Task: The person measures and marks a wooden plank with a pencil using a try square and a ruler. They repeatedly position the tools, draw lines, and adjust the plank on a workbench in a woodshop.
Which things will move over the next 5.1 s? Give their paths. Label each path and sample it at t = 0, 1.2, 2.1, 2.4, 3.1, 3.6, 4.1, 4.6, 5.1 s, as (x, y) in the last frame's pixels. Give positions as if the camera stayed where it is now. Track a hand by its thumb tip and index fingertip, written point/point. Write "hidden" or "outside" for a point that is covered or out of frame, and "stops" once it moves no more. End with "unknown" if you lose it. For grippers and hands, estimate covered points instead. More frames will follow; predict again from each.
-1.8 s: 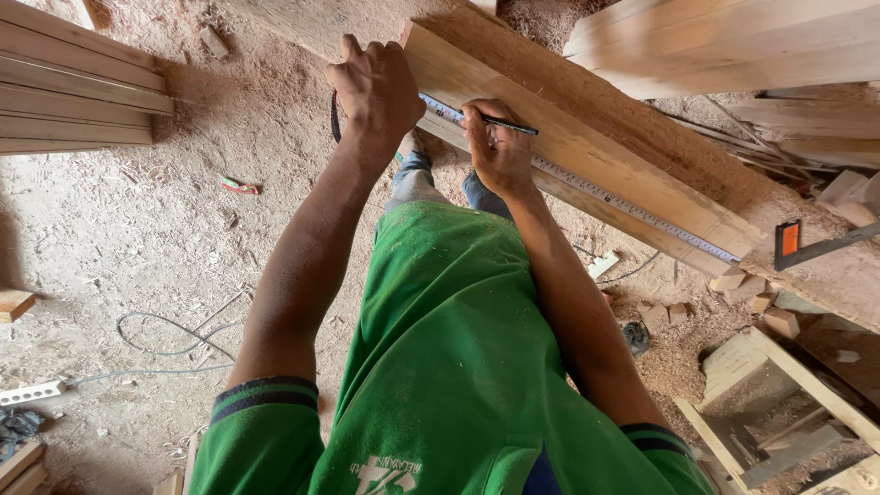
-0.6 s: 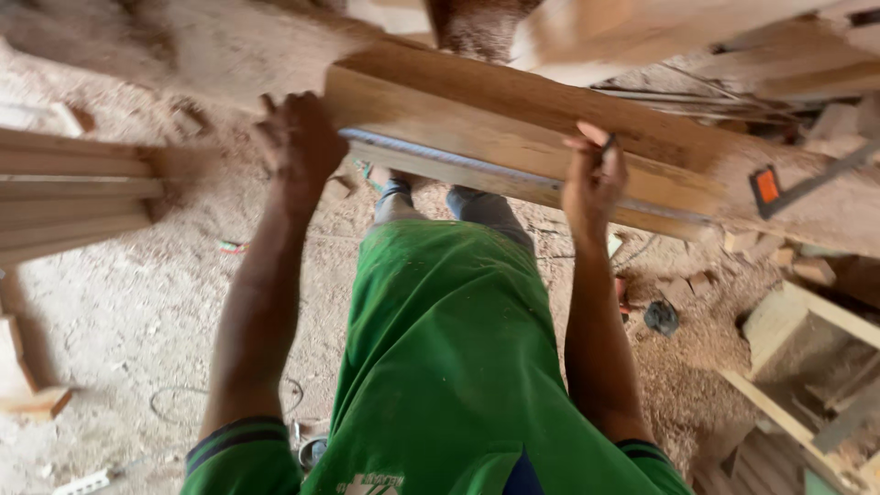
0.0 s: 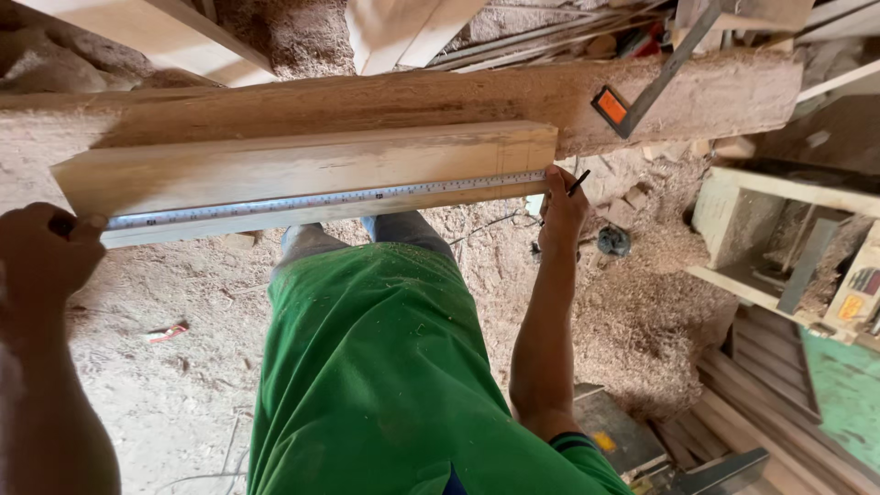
red and black tape measure: (63, 224) (75, 276) (92, 262) (102, 242) (99, 231) (57, 244) (54, 257) (79, 230) (94, 228)
black pencil: (575, 186) (522, 201) (517, 191) (512, 199) (509, 194) (506, 194) (503, 191) (507, 193) (510, 191)
left hand: (95, 228)/(75, 246) (116, 261)/(107, 258) (106, 243)/(89, 248) (100, 226)/(81, 233) (100, 221)/(87, 229) (72, 242)/(62, 238) (67, 245)/(62, 243) (83, 216)/(64, 224) (100, 218)/(80, 224)
right hand: (551, 173)/(548, 172) (493, 193)/(493, 185) (484, 190)/(489, 184) (485, 192)/(492, 188) (485, 184)/(492, 180) (478, 185)/(485, 183) (473, 184)/(482, 183) (478, 185)/(489, 183) (483, 187)/(490, 184)

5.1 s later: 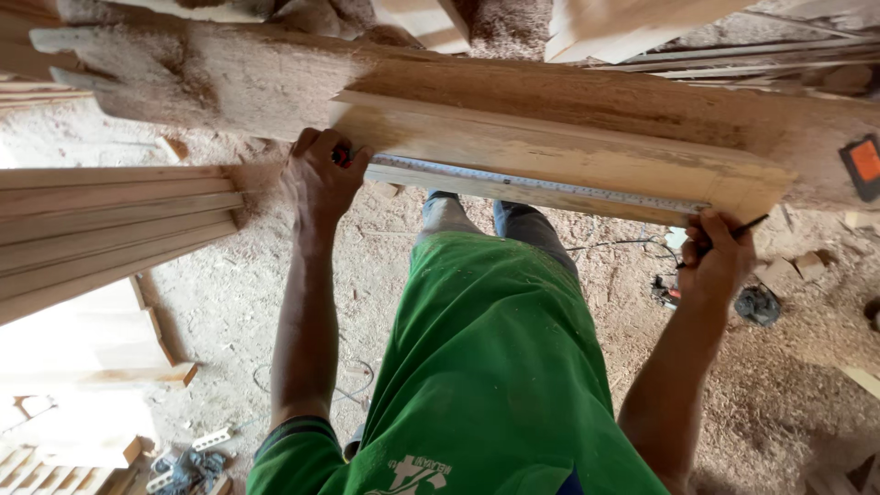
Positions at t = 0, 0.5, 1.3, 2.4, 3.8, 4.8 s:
red and black tape measure: (341, 155) (336, 152) (386, 234) (74, 131) stops
black pencil: (740, 230) (742, 221) hidden (456, 264) (351, 212) (355, 197)
try square with orange handle: (866, 179) (866, 179) (872, 123) (462, 214) (223, 170) (228, 165)
left hand: (361, 150)/(346, 151) (347, 152)/(329, 150) (394, 210)/(393, 207) (224, 151)/(259, 152) (157, 127)/(161, 118) (209, 160)/(131, 104)
right hand: (706, 216)/(715, 215) (707, 206)/(715, 208) outside (471, 222)/(444, 200) (346, 206)/(340, 181) (347, 197)/(353, 183)

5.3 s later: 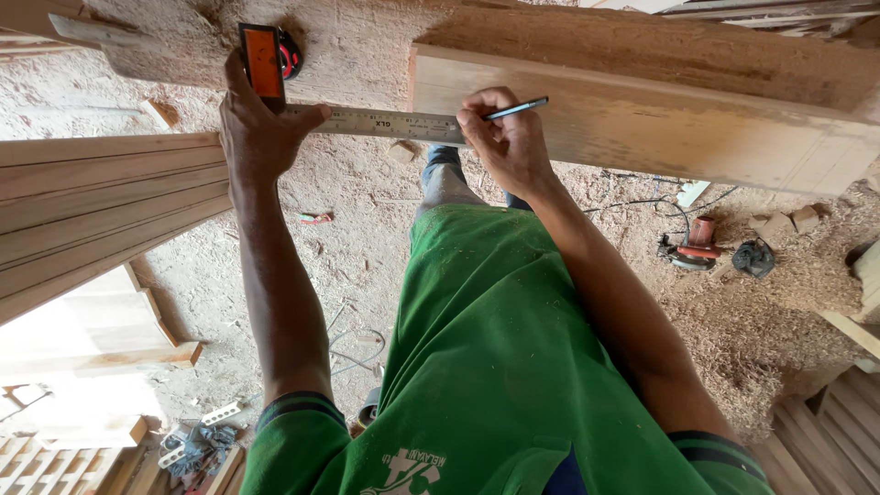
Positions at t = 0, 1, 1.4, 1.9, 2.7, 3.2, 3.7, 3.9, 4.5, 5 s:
black pencil: (512, 110) (489, 122) (543, 110) (510, 170) (487, 162) (532, 121) (526, 137) (518, 168) (522, 158) (368, 108)
try square with orange handle: (337, 120) (336, 121) (337, 118) (333, 114) (331, 161) (445, 176) (393, 105) (385, 108) (380, 115) (391, 113)
left hand: (321, 109)/(240, 50) (327, 112)/(249, 54) (328, 109)/(236, 47) (320, 106)/(233, 41) (271, 141)/(279, 120) (445, 201)/(443, 187) (419, 149)/(421, 137) (409, 146)/(416, 137) (405, 152)/(411, 141) (423, 132)/(419, 131)
right hand: (465, 115)/(466, 116) (451, 118)/(451, 118) (512, 92)/(497, 84) (489, 161)/(488, 147) (460, 166)/(459, 132) (480, 126)/(488, 125) (497, 146)/(490, 132) (498, 172)/(485, 162) (506, 160)/(480, 143) (359, 141)/(370, 132)

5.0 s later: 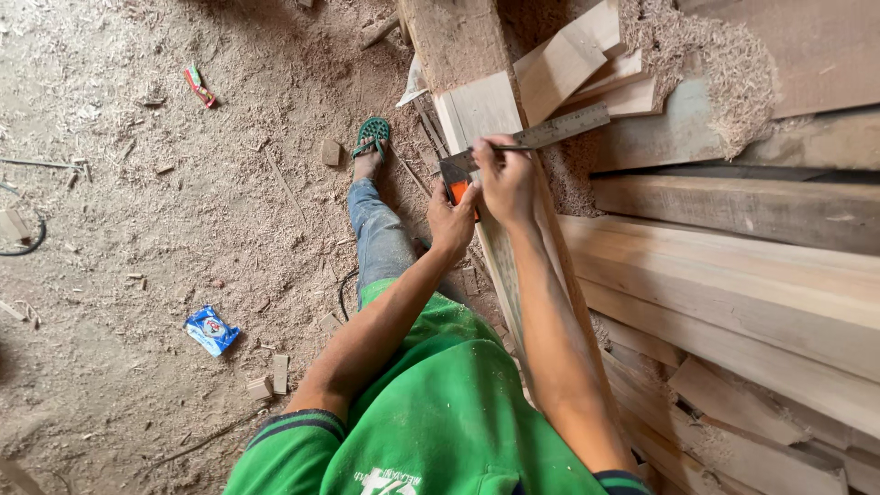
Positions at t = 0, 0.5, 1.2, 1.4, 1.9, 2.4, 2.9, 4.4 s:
black pencil: (506, 147) (522, 167) (543, 192) (541, 193) (531, 176) (554, 108) (540, 180) hidden
try square with orange handle: (478, 155) (464, 168) (485, 156) (483, 155) (484, 157) (487, 155) (488, 143) (552, 133)
left hand: (475, 187)/(466, 180) (477, 190)/(471, 179) (469, 181)/(470, 181) (467, 181)/(468, 180) (471, 182)/(469, 181) (475, 181)/(467, 185) (472, 168)/(472, 169) (489, 178)/(481, 174)
right hand: (481, 144)/(477, 148) (484, 135)/(485, 136) (536, 179)/(519, 185) (535, 179)/(517, 185) (522, 163)/(505, 168) (538, 102)/(541, 109) (537, 168)/(519, 174) (492, 130)/(492, 137)

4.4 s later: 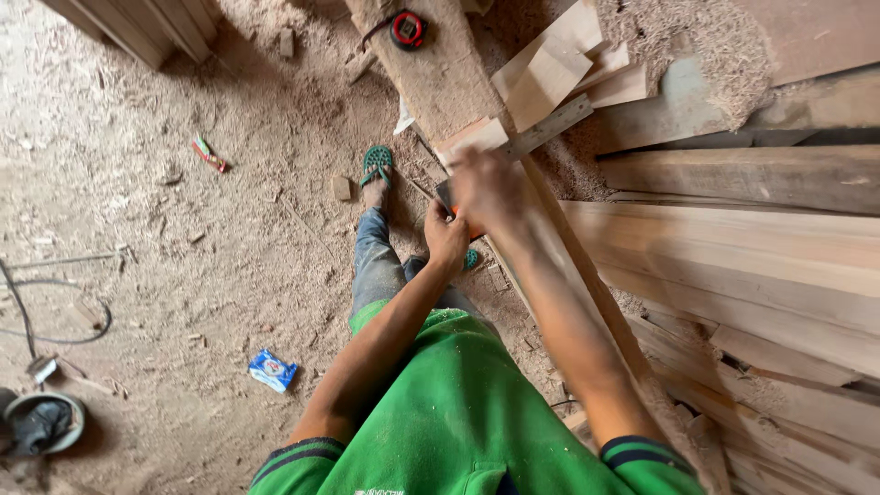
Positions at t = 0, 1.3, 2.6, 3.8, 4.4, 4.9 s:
black pencil: hidden (563, 395) (520, 283) (440, 259) (475, 281) (480, 262)
try square with orange handle: (523, 143) (593, 354) (492, 248) (510, 205) (513, 190) (514, 186)
left hand: (470, 201)/(463, 199) (543, 384)/(552, 382) (499, 301)/(496, 291) (435, 251)/(441, 254) (465, 272)/(473, 276) (482, 258)/(487, 263)
right hand: (455, 161)/(459, 166) (565, 375)/(557, 368) (508, 278)/(508, 280) (520, 217)/(531, 219) (531, 214)/(547, 218) (529, 210)/(546, 213)

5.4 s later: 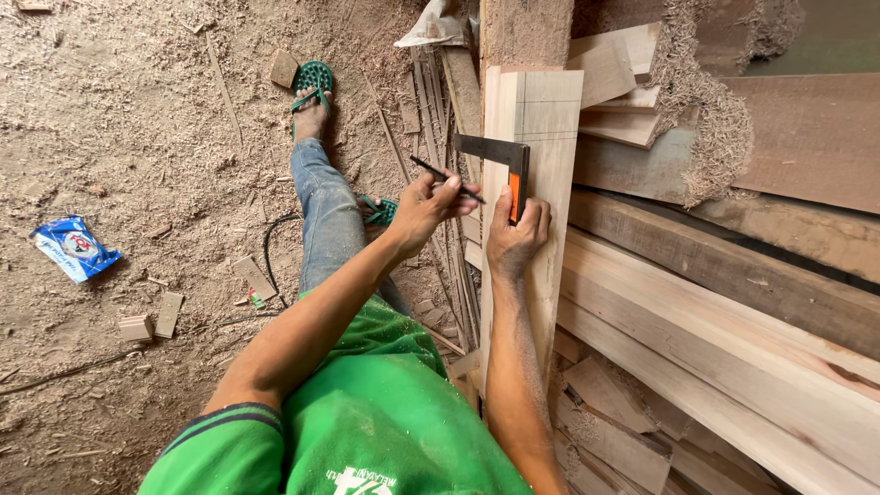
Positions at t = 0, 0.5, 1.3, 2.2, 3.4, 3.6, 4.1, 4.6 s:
black pencil: (447, 180) (469, 134) (472, 132) (475, 126) (469, 124) (462, 140) (478, 124) (467, 121)
try square with orange handle: (502, 151) (516, 155) (518, 150) (519, 140) (530, 143) (531, 131) (533, 131) (531, 139)
left hand: (451, 177)/(459, 183) (481, 128)/(485, 139) (489, 122)/(492, 137) (490, 119)/(495, 137) (484, 113)/(490, 127) (475, 131)/(481, 144) (493, 116)/(501, 131) (478, 112)/(483, 125)
right hand: (507, 191)/(520, 201) (513, 191)/(525, 206) (520, 185)/(530, 202) (519, 177)/(529, 193) (531, 178)/(539, 195) (535, 168)/(542, 185) (532, 168)/(540, 185) (529, 176)/(539, 193)

